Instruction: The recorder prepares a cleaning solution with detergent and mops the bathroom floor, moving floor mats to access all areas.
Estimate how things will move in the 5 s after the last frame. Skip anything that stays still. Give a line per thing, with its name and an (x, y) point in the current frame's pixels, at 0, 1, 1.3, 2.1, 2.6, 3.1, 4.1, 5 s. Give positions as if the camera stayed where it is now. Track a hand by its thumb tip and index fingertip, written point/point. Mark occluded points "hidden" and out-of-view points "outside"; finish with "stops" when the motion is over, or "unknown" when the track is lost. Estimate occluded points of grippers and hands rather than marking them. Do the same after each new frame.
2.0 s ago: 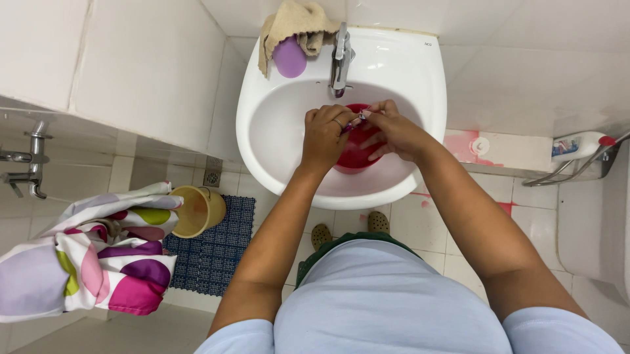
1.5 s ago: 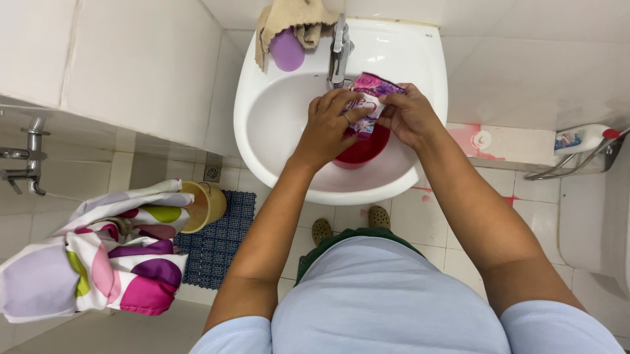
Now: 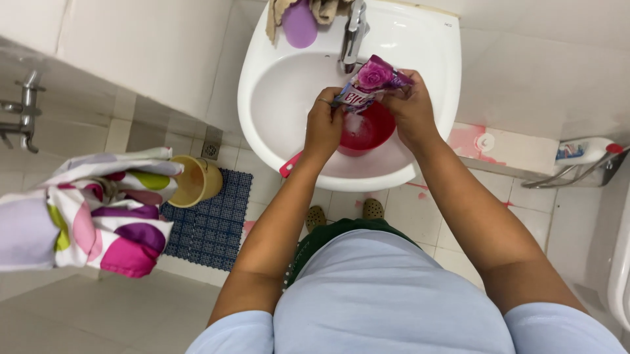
purple detergent packet: (368, 84) (363, 102) (366, 101) (353, 98) (377, 107) (408, 104) (389, 88) (412, 1)
left hand: (343, 105)/(345, 92) (333, 111)/(337, 102) (335, 109)/(338, 102) (330, 113)/(327, 100) (345, 106)/(351, 98) (377, 96)/(385, 93) (361, 101)/(359, 95) (335, 121)/(318, 118)
right hand: (377, 96)/(386, 73) (368, 108)/(370, 90) (372, 103)/(372, 91) (361, 109)/(364, 99) (386, 117)/(397, 100) (409, 110)/(421, 81) (389, 97)/(382, 87) (420, 19)/(419, 20)

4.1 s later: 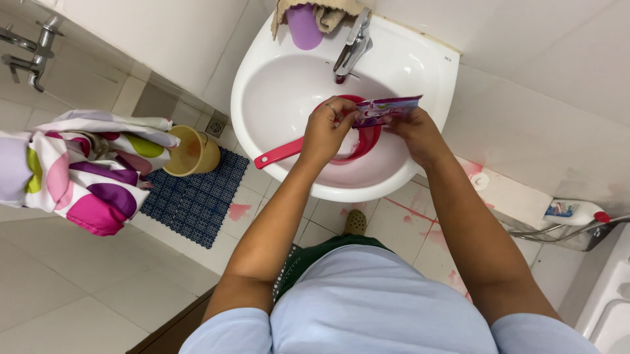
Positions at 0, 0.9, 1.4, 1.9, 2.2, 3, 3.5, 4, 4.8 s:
purple detergent packet: (386, 110) (430, 32) (432, 23) hidden hidden hidden hidden hidden hidden
red plastic water dipper: (349, 132) (351, 132) (352, 126) (262, 218) (185, 230) (142, 132) (138, 129) (135, 140) (120, 139)
left hand: (358, 116)/(357, 110) (330, 129)/(315, 122) (314, 135)/(307, 123) (213, 230)/(210, 209) (157, 250)/(153, 239) (133, 154)/(122, 149) (134, 148)/(115, 133) (144, 161)/(133, 139) (129, 154)/(100, 140)
right hand: (387, 118)/(383, 107) (435, 49)/(434, 50) (429, 74)/(449, 68) (290, 155)/(288, 155) (216, 197)/(216, 197) (152, 126)/(151, 120) (142, 115)/(142, 116) (157, 123)/(151, 122) (166, 144)/(170, 144)

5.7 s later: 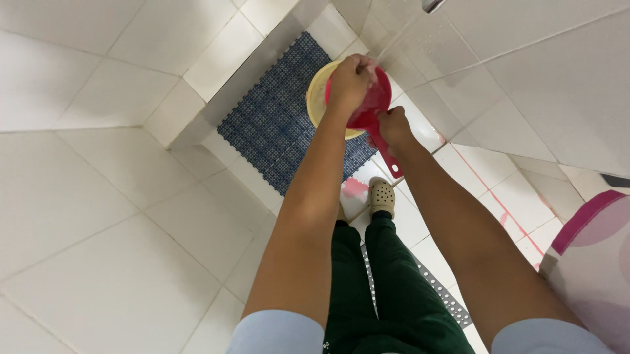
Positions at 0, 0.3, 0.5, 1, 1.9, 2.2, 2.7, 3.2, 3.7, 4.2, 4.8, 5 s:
red plastic water dipper: (366, 96) (377, 93) (391, 79) (405, 59) (341, 98) (351, 93) (398, 84) (430, 152) (454, 191) outside outside outside
left hand: (370, 65)/(372, 64) (376, 60)/(378, 54) (368, 60)/(373, 62) (338, 91)/(342, 71) (321, 148)/(318, 135) (318, 144)/(316, 131) (294, 97)/(286, 68) outside (425, 26)/outside (478, 252)/(467, 237) outside outside
right hand: (377, 109)/(383, 114) (373, 125)/(392, 107) (381, 122)/(397, 91) (396, 110)/(408, 86) (350, 117)/(353, 114) (356, 133)/(359, 120) (382, 133)/(394, 124) (425, 185)/(415, 181) (407, 218)/(416, 212) outside outside outside

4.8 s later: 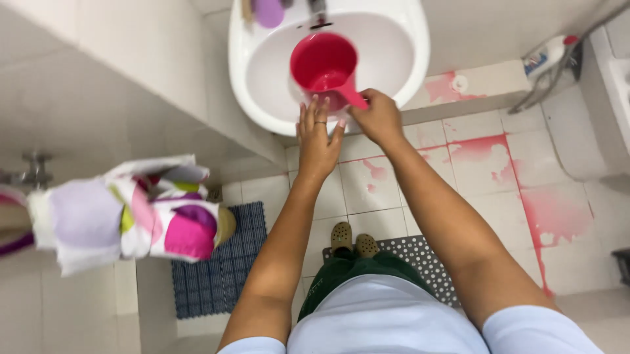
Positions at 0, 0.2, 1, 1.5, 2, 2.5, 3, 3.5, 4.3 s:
red plastic water dipper: (324, 71) (331, 66) (418, 69) stops
left hand: (343, 123)/(325, 100) (353, 110)/(343, 90) outside outside outside outside outside outside outside
right hand: (349, 107)/(358, 96) (349, 105)/(357, 99) (592, 203)/(603, 204) outside outside outside outside outside outside

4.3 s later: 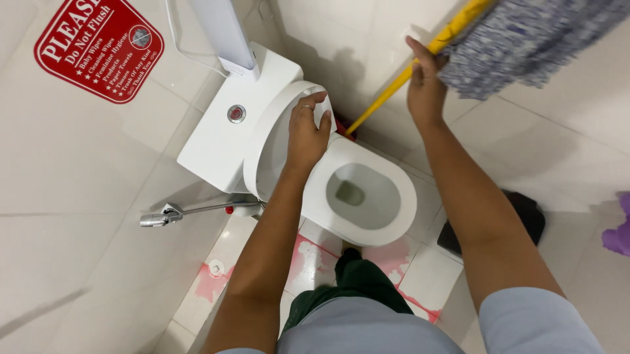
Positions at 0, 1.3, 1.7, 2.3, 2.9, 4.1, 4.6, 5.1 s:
string mop with yellow handle: (408, 73) hidden hidden outside outside outside outside outside
left hand: (327, 113)/(324, 96) (348, 247)/(351, 226) (352, 298)/(343, 264) outside outside outside outside outside

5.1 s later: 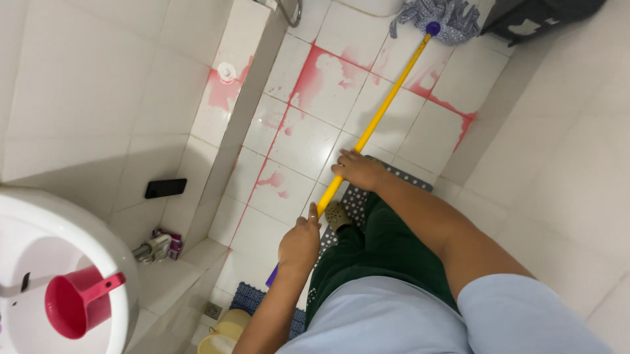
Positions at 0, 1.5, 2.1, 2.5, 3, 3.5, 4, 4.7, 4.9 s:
string mop with yellow handle: (361, 144) (353, 153) (398, 96) (374, 144) (306, 238) (362, 161) (398, 91) (305, 246) (307, 256)
left hand: (316, 228)/(308, 207) (303, 251)/(303, 225) (353, 178)/(357, 149) (316, 246)/(320, 218) outside/(225, 343) (308, 257)/(312, 229) (346, 172)/(356, 139) outside/(224, 329) outside/(228, 344)
right hand: (343, 179)/(336, 174) (339, 185)/(334, 176) (389, 112)/(384, 103) (357, 174)/(350, 165) (276, 287)/(275, 284) (342, 183)/(343, 169) (389, 105)/(384, 100) (285, 274)/(282, 267) (284, 288)/(278, 283)

